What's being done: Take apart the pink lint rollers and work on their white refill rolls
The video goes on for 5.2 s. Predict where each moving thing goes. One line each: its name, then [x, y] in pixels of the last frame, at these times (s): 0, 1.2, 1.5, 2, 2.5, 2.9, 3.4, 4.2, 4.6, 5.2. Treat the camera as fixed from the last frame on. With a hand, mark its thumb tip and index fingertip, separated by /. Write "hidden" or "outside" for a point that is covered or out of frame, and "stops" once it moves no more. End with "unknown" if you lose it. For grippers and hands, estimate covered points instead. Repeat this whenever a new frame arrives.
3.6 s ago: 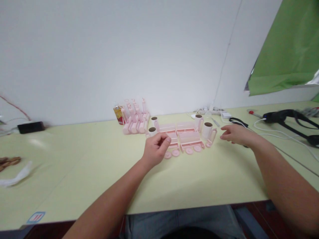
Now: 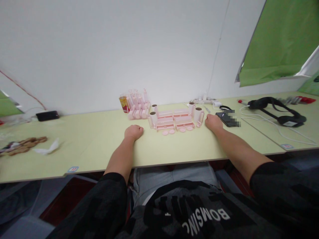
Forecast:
white lint refill roll: [154, 119] [154, 119] [154, 119] [154, 119] [158, 117] [162, 115] [167, 111] [169, 116] stops
round pink end cap: [165, 133] [165, 133] [165, 133] [165, 133] [165, 133] [165, 133] [165, 133] hidden hidden [152, 118]
left hand: [142, 128]/[140, 131] [152, 119]/[147, 118] [152, 120]/[148, 120] [151, 119]/[147, 117] [155, 117]/[154, 115] [154, 114]/[154, 114] [161, 107]/[161, 108] [167, 133]/[164, 135] [170, 128]/[165, 130] [153, 111]/[152, 115]
right hand: [208, 119]/[208, 119] [154, 129]/[155, 128] [152, 128]/[155, 128] [159, 123]/[158, 123] [167, 136]/[168, 137] [167, 131]/[165, 129] [169, 118]/[171, 112] [170, 119]/[171, 116] stops

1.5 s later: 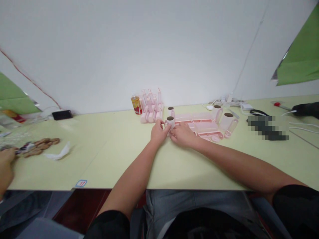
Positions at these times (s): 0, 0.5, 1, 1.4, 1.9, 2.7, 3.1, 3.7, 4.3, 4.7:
white lint refill roll: [170, 123] [170, 123] [177, 121] [184, 120] [195, 118] [196, 123] stops
round pink end cap: [185, 142] [185, 142] [185, 142] [185, 142] [185, 142] hidden hidden [172, 124] [181, 119] [182, 120]
left hand: [170, 125]/[164, 125] [168, 124]/[164, 121] [174, 122]/[172, 119] [173, 118]/[173, 118] [188, 113]/[187, 114] [189, 142]/[184, 144] [194, 138]/[187, 140] [174, 116]/[172, 120] [184, 123]/[180, 113] [185, 123]/[183, 115]
right hand: [171, 136]/[173, 135] [179, 130]/[177, 129] [190, 147]/[190, 148] [190, 141]/[187, 139] [197, 127]/[196, 117] [198, 128]/[197, 123] [198, 129]/[196, 124] [197, 128]/[196, 124] [197, 129]/[198, 119] [197, 129]/[198, 119]

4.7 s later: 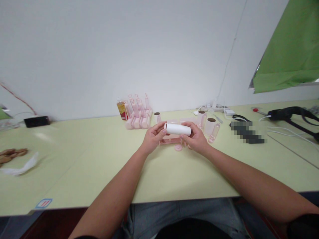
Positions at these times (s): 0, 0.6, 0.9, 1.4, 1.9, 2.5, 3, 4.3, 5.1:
white lint refill roll: [178, 129] [179, 128] [179, 129] [179, 129] [179, 129] [179, 130] [180, 129] [179, 134] [174, 137]
round pink end cap: [165, 127] [166, 128] [166, 128] [165, 128] [165, 128] [165, 128] [166, 129] [165, 133] [159, 132]
left hand: [167, 131]/[167, 122] [169, 133]/[168, 124] [170, 133]/[168, 124] [169, 133]/[167, 124] [168, 133]/[167, 124] [167, 132]/[167, 125] [165, 129]/[169, 127] [165, 132]/[171, 131] [162, 135]/[178, 132]

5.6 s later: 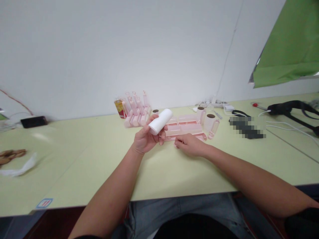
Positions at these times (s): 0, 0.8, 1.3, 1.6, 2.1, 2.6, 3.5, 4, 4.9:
white lint refill roll: [161, 121] [167, 129] [166, 133] [165, 131] [172, 139] [174, 141] [177, 141] stops
round pink end cap: [177, 145] [177, 151] [178, 154] [178, 151] [181, 126] [179, 129] stops
left hand: [149, 125]/[161, 116] [169, 140]/[170, 125] [170, 138]/[173, 134] [167, 136]/[171, 131] [177, 145]/[179, 137] [181, 149]/[180, 142] [184, 148]/[182, 140] stops
right hand: [176, 143]/[179, 147] [177, 157]/[172, 148] [179, 156]/[177, 155] [179, 154]/[177, 153] [185, 127]/[178, 124] [182, 132]/[175, 127] [182, 134]/[175, 129] stops

